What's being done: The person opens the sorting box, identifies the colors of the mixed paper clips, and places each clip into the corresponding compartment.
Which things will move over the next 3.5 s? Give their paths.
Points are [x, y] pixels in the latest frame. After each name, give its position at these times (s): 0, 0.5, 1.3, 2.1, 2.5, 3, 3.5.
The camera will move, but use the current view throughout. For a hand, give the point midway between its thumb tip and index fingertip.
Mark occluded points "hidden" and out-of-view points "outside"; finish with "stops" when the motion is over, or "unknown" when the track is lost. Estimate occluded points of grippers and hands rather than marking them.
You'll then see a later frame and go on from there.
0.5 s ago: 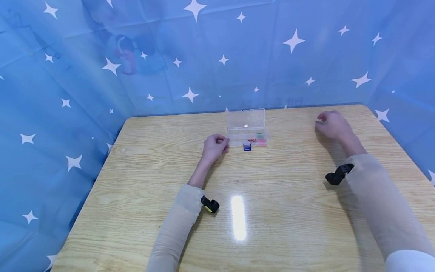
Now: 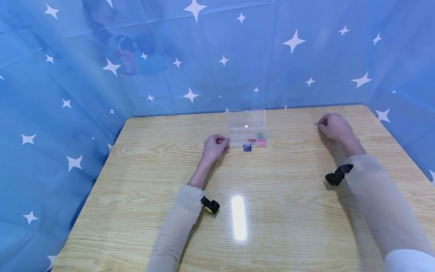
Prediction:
green paper clip: [316, 124] [317, 125] [303, 123] [279, 126] [268, 128] [260, 131] [260, 132]
right hand: [325, 123] [325, 125] [312, 123] [287, 126] [276, 128] [268, 132] [267, 133]

